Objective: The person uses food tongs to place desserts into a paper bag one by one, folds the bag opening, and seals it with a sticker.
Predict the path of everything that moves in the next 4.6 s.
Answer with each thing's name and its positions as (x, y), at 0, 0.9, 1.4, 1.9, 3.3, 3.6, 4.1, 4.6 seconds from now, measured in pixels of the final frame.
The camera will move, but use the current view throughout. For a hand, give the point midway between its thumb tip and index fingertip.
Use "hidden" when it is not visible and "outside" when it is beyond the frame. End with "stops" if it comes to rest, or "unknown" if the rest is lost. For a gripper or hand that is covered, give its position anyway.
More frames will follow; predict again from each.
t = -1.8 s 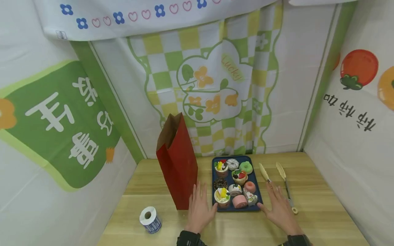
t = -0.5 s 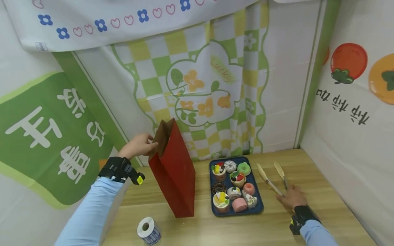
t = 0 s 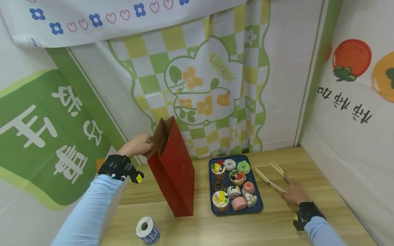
cream-tipped food tongs: (278, 182) (279, 206) (274, 207) (279, 196) (190, 128) (184, 126) (177, 129) (178, 137)
white cake slice: (250, 199) (250, 199) (250, 198) (251, 185) (170, 133) (170, 136) (172, 142) hidden
left hand: (148, 146) (148, 143) (148, 144) (145, 145) (153, 145) (154, 145) stops
right hand: (277, 189) (283, 209) (277, 210) (287, 199) (204, 123) (192, 120) (178, 121) (179, 130)

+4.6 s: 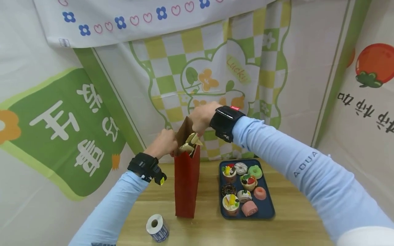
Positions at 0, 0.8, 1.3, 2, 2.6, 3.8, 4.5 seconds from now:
cream-tipped food tongs: (195, 137) (202, 129) (247, 142) (277, 208) (270, 219) (284, 170) (222, 130)
pink roll cake: (249, 208) (249, 208) (249, 208) (249, 208) (249, 208) (256, 155) (195, 126)
right hand: (195, 131) (211, 126) (255, 145) (279, 216) (273, 229) (291, 176) (232, 132)

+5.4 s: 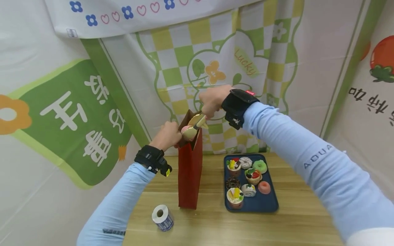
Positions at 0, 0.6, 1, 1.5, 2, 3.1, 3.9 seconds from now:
cream-tipped food tongs: (198, 122) (199, 124) (209, 117) (264, 135) (288, 181) (283, 190) (290, 160)
small pink donut: (264, 187) (264, 187) (264, 187) (264, 187) (264, 187) (265, 185) (263, 151)
right hand: (204, 115) (205, 117) (220, 119) (271, 141) (293, 187) (288, 195) (298, 164)

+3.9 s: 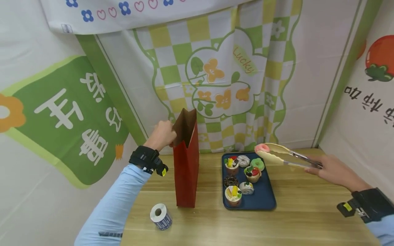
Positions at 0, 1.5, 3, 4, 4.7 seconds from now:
cream-tipped food tongs: (288, 158) (198, 109) (239, 115) (269, 186) (265, 188)
small pink donut: (262, 149) (186, 118) hidden hidden hidden
right hand: (295, 162) (206, 102) (251, 121) (274, 186) (270, 187)

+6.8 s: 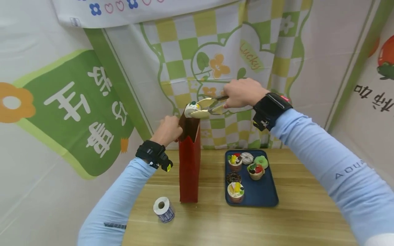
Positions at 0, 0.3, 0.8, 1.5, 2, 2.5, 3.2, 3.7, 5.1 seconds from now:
cream-tipped food tongs: (212, 107) (204, 110) (200, 114) (237, 117) (278, 156) (277, 179) (272, 181) (277, 175) (213, 111)
white roll cake: (193, 110) (191, 117) (192, 131) hidden hidden hidden hidden hidden hidden
strawberry fruit tart: (255, 172) (255, 172) (255, 172) (255, 172) (255, 172) (255, 172) (257, 170) (261, 163) (194, 116)
right hand: (221, 106) (211, 104) (205, 104) (247, 120) (283, 166) (280, 187) (276, 190) (280, 183) (220, 111)

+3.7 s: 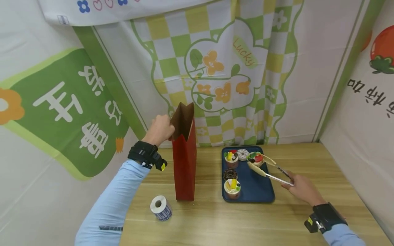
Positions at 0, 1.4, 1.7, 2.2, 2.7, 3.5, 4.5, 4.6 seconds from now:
cream-tipped food tongs: (272, 171) (207, 109) (200, 113) (194, 124) (194, 116) (254, 126) (271, 160) (270, 160)
strawberry fruit tart: (255, 160) (188, 114) (188, 120) hidden hidden hidden hidden hidden
right hand: (275, 179) (214, 109) (204, 108) (194, 113) (198, 110) (258, 134) (274, 164) (274, 164)

